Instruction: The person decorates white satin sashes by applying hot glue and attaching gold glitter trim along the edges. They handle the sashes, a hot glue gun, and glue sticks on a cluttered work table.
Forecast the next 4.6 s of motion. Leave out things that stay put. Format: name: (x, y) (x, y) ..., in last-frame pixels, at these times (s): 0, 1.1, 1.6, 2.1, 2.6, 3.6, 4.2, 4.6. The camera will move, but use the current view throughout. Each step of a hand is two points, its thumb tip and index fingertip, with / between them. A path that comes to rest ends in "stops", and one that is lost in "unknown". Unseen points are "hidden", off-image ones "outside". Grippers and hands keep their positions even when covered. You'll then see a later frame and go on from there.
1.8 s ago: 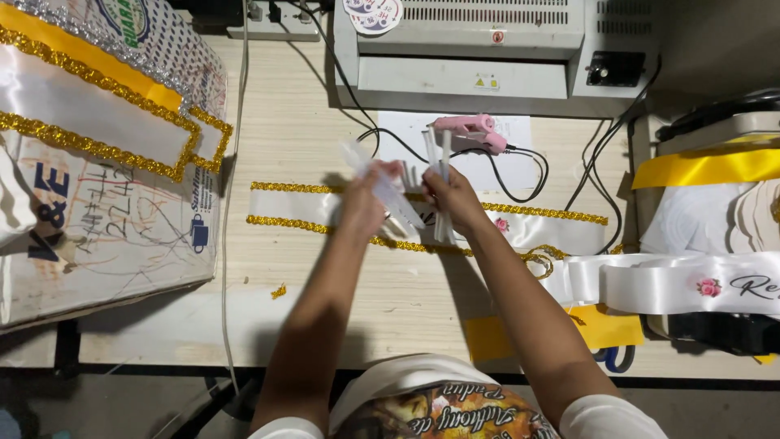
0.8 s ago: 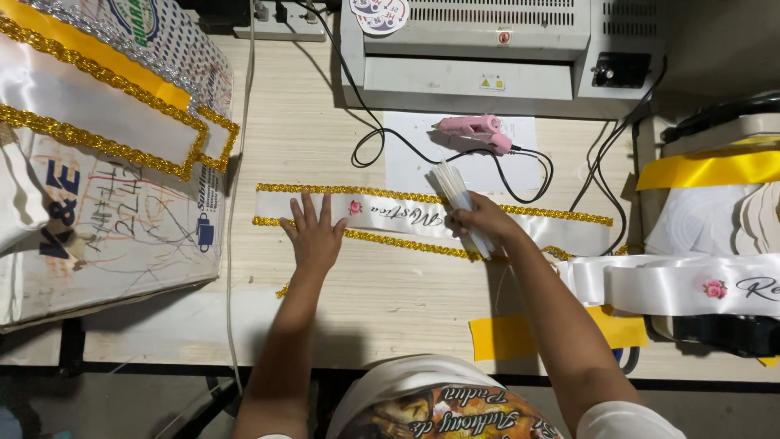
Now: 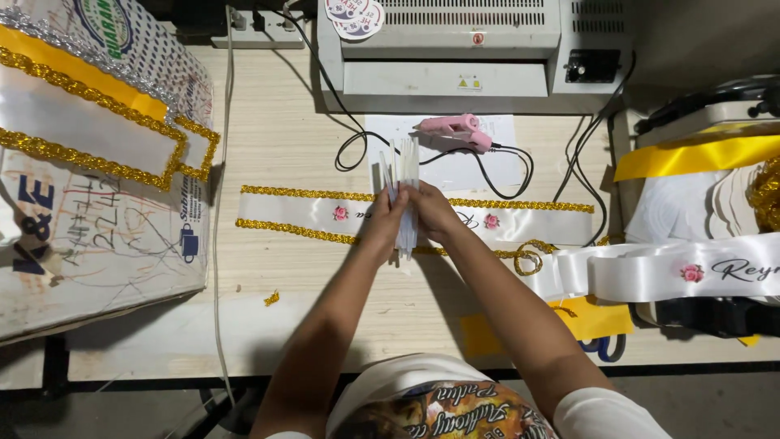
bundle of translucent glue sticks: (403, 198) (395, 197) (398, 193) (406, 194) (408, 194) (415, 192) (420, 182) (419, 178)
left hand: (401, 191)/(397, 188) (402, 201)/(406, 195) (407, 202)/(409, 199) (406, 203)/(408, 197) (397, 201)/(404, 196) (398, 201)/(408, 199) (400, 190)/(406, 190) (408, 196)/(414, 203)
right hand: (403, 186)/(394, 188) (434, 168)/(425, 176) (409, 180)/(406, 185) (414, 174)/(413, 178) (422, 170)/(420, 177) (443, 147)/(437, 164) (422, 171)/(422, 172) (408, 177)/(410, 178)

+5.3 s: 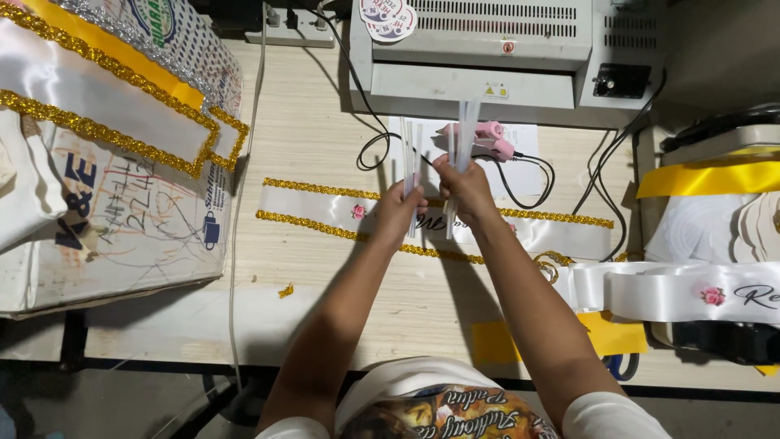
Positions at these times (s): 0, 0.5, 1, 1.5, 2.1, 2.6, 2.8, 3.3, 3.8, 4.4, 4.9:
bundle of translucent glue sticks: (453, 168) (448, 170) (445, 167) (445, 173) (427, 187) (378, 150) (341, 142) (310, 108) (304, 92) (307, 100) (308, 106)
left hand: (420, 187)/(422, 176) (418, 180)/(426, 180) (423, 186)/(429, 196) (428, 201)/(433, 201) (403, 183)/(416, 179) (377, 203)/(386, 199) (352, 186)/(356, 183) (309, 146)/(309, 147) (296, 106)/(284, 90) (309, 143)/(293, 107) (305, 158)/(298, 120)
right hand: (436, 163)/(440, 164) (441, 153)/(440, 163) (422, 166)/(422, 168) (423, 171)/(423, 172) (408, 191)/(407, 186) (362, 166)/(363, 168) (326, 156)/(332, 153) (308, 129)/(309, 112) (319, 126)/(319, 93) (316, 138)/(318, 110) (323, 145)/(318, 119)

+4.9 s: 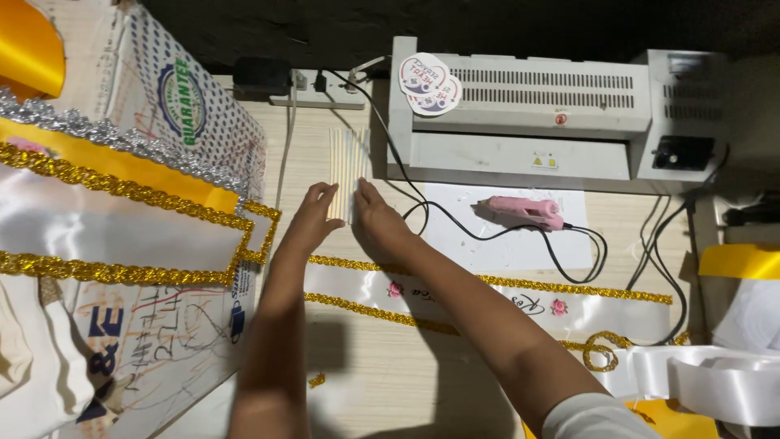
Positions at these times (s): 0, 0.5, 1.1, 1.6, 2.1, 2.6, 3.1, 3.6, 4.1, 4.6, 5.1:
white satin sash printed "Rosa Mystica": (485, 300) (485, 300) (485, 300) (485, 300) (485, 300) (485, 300) (485, 300) (485, 300) (487, 282) (480, 281) (475, 275)
long strip of gold glitter trim: (451, 330) (451, 330) (451, 330) (453, 321) (465, 314) (472, 320) (484, 325) (485, 322) (484, 309) (475, 314) (475, 314)
white satin sash printed "Reyna": (750, 384) (750, 384) (747, 352) (761, 384) outside outside outside stops
left hand: (342, 227)/(336, 186) (363, 230)/(349, 197) (532, 305)/(541, 285) (603, 349)/(612, 333) (598, 349)/(606, 333) (588, 349)/(592, 337) (589, 350)/(595, 336) (562, 336)/(569, 314) (387, 276)/(372, 248) (380, 270)/(363, 246) (379, 273)/(361, 248)
right hand: (364, 218)/(359, 190) (409, 243)/(410, 215) (669, 346)/(695, 326) (693, 381)/(697, 358) (737, 379)/(726, 368) (691, 372)/(720, 378) outside outside (613, 302)/(647, 277) (544, 223)/(588, 194) (538, 208)/(552, 199)

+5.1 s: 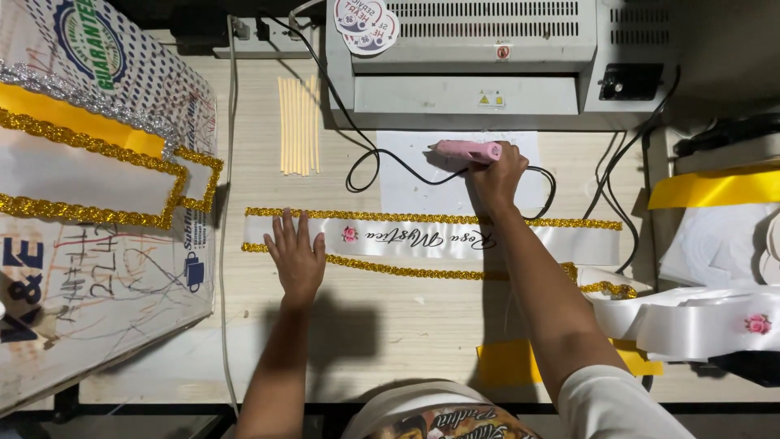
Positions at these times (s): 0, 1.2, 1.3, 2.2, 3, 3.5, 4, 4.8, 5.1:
pink hot glue gun: (470, 151) (473, 147) (474, 147) (462, 140) (396, 188) (282, 255) (263, 257) (248, 257) (247, 256)
long strip of gold glitter trim: (427, 273) (427, 273) (427, 273) (427, 273) (427, 273) (382, 263) (383, 276) (377, 270) (372, 271)
left hand: (321, 234)/(302, 212) (320, 232)/(302, 211) (319, 231)/(301, 211) (321, 232)/(302, 211) (297, 282)/(301, 265) (243, 279)/(248, 271) (246, 266)/(240, 264) (238, 261)/(225, 263) (237, 261)/(224, 263)
right hand: (475, 160)/(486, 149) (480, 160)/(490, 142) (479, 159)/(489, 143) (482, 147)/(486, 123) (422, 200)/(414, 190) (313, 258)/(305, 251) (289, 249)/(291, 243) (276, 253)/(281, 245) (277, 254)/(278, 248)

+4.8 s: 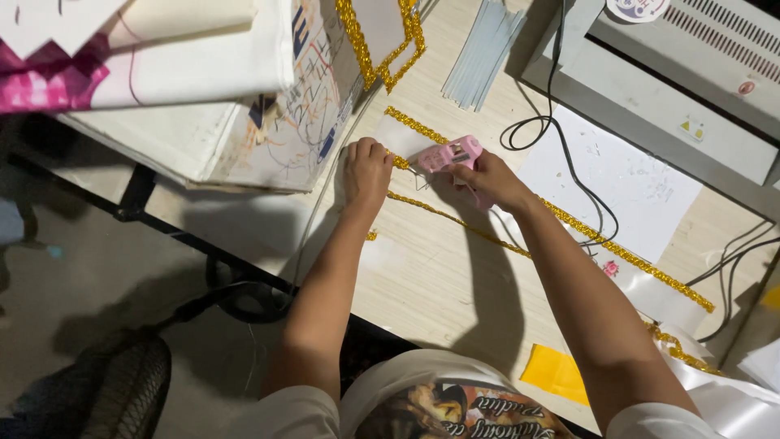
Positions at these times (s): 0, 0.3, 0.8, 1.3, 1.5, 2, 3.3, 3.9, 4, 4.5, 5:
pink hot glue gun: (451, 157) (450, 155) (443, 152) (445, 154) (447, 156) (457, 162) (487, 176) (493, 182) (490, 186) (624, 203) (689, 200)
long strip of gold glitter trim: (485, 234) (481, 232) (479, 229) (478, 229) (479, 230) (478, 228) (482, 228) (481, 227) (481, 226) (493, 235) (503, 235)
right hand: (453, 169)/(451, 164) (452, 170)/(447, 165) (448, 168)/(448, 167) (450, 168)/(451, 166) (451, 170)/(453, 167) (459, 175)/(461, 175) (485, 189)/(487, 193) (490, 194)/(495, 194) (487, 198)/(494, 198) (600, 212)/(602, 205) (661, 217)/(671, 206)

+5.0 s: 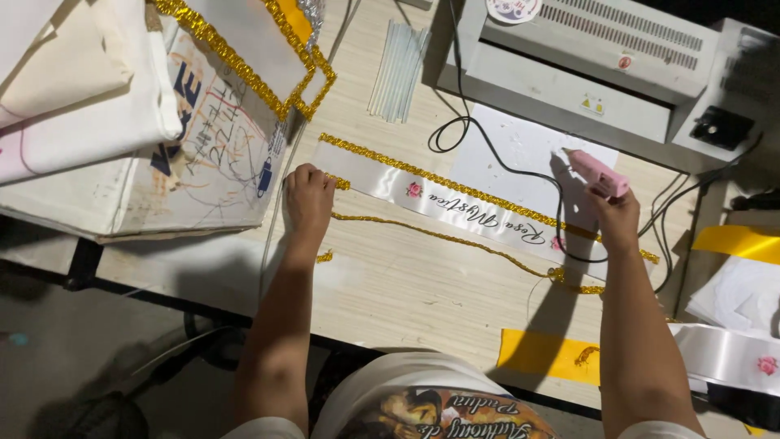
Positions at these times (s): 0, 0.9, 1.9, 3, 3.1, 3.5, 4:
long strip of gold glitter trim: (448, 238) (449, 236) (429, 245) (400, 201) (400, 202) (388, 195) (388, 195)
left hand: (333, 180)/(325, 180) (337, 181)/(330, 187) (348, 201)/(347, 181) (357, 209)/(355, 182) (357, 208)/(355, 180) (353, 205)/(341, 175) (340, 184)/(331, 173)
right hand: (590, 193)/(598, 181) (339, 216)/(340, 210) (409, 203)/(414, 209) (406, 203)/(414, 201) (412, 204)/(414, 194) (409, 214)/(396, 196) (404, 213)/(393, 191)

